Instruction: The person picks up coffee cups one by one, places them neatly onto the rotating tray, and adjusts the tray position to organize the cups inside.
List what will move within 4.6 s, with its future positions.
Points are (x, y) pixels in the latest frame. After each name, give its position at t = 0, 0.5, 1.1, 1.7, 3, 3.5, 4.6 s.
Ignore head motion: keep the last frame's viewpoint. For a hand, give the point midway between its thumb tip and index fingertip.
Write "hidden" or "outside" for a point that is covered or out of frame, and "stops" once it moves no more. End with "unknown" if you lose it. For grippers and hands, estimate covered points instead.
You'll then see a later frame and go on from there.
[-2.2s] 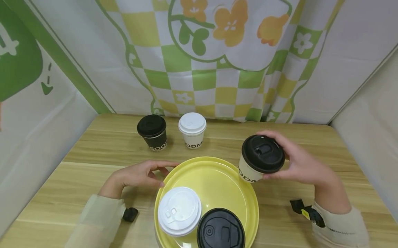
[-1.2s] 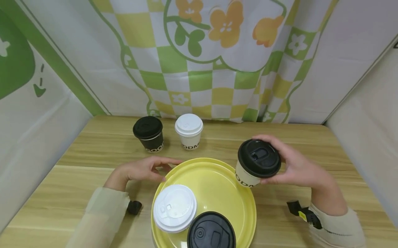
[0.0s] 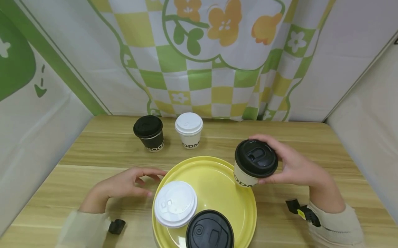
cream cup with black lid: (254, 164) (254, 164) (254, 166) (255, 167) (253, 169) (252, 169) (241, 189)
white cup with white lid: (176, 205) (175, 201) (174, 199) (175, 196) (176, 193) (177, 188) (180, 184)
green cup with black lid: (210, 232) (204, 232) (199, 232) (195, 231) (190, 231) (184, 229) (178, 227)
left hand: (157, 182) (161, 180) (162, 176) (165, 173) (152, 189) (157, 184) (161, 179)
right hand: (247, 160) (246, 160) (247, 161) (248, 163) (245, 164) (244, 166) (234, 187)

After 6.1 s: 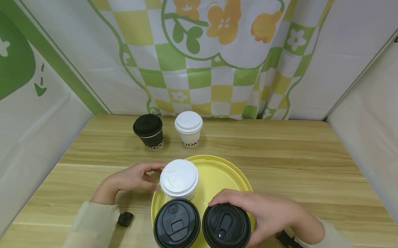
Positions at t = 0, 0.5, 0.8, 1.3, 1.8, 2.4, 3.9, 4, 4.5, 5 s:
left hand: (162, 176) (162, 175) (163, 175) (165, 173) (165, 173) (166, 173) (145, 129) (143, 126) stops
right hand: (218, 226) (216, 228) (216, 227) (222, 219) (242, 180) (245, 178) (239, 184) (239, 185) unknown

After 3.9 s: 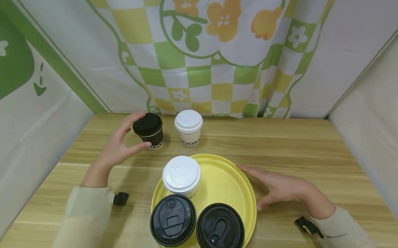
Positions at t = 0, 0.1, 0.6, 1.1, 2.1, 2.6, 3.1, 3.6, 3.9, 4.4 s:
cream cup with black lid: (220, 227) (220, 227) (220, 227) (220, 227) (217, 228) (215, 228) (212, 229) (211, 229) (211, 229) (208, 229)
black cup with black lid: (149, 131) (149, 131) (149, 131) (150, 131) (147, 134) (142, 140) (143, 143) (142, 146) stops
green cup with black lid: (173, 220) (173, 220) (173, 220) (173, 220) (172, 219) (171, 217) (170, 213) (169, 213) (169, 212) (169, 209)
left hand: (144, 129) (142, 125) (143, 123) (144, 124) (144, 128) (139, 134) (140, 137) (139, 140) stops

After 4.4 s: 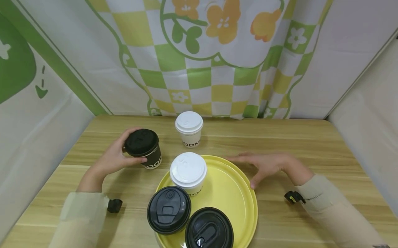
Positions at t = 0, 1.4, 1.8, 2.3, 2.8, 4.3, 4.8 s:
cream cup with black lid: (209, 230) (192, 229) (189, 228) (186, 227) (181, 225) (174, 218) (171, 208)
black cup with black lid: (144, 149) (145, 150) (144, 150) (144, 151) (144, 151) (136, 157) (135, 157)
white cup with white lid: (189, 174) (198, 170) (201, 169) (203, 169) (206, 169) (213, 170) (219, 173)
green cup with black lid: (170, 210) (169, 195) (169, 192) (171, 188) (172, 185) (177, 176) (184, 171)
left hand: (141, 142) (142, 144) (141, 144) (142, 145) (141, 145) (132, 151) (131, 152)
right hand: (230, 172) (242, 187) (243, 189) (245, 191) (247, 189) (236, 181) (244, 190)

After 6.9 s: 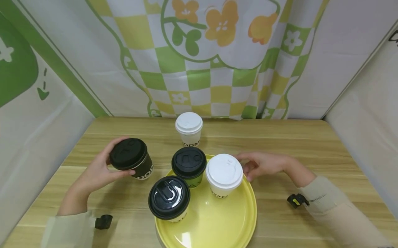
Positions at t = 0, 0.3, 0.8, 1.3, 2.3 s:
cream cup with black lid: (170, 200) (171, 197) (173, 189) (174, 186) (176, 181)
black cup with black lid: (132, 159) (131, 160) (130, 160) (127, 165) (130, 174)
white cup with white lid: (224, 176) (226, 177) (229, 182) (231, 185) (232, 188)
green cup with black lid: (190, 167) (192, 166) (199, 164) (202, 163) (207, 164)
left hand: (129, 154) (127, 155) (126, 156) (123, 160) (125, 169)
right hand: (231, 169) (234, 171) (239, 178) (241, 183) (241, 172)

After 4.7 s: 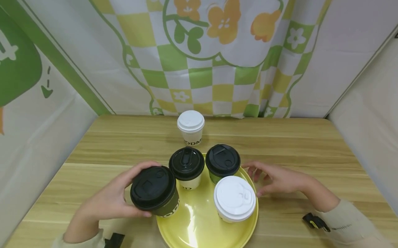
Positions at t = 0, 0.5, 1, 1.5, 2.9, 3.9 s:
black cup with black lid: (156, 192) (162, 194) (167, 195) (169, 195) stops
left hand: (151, 187) (159, 190) (164, 190) (166, 190) (154, 181) (163, 126)

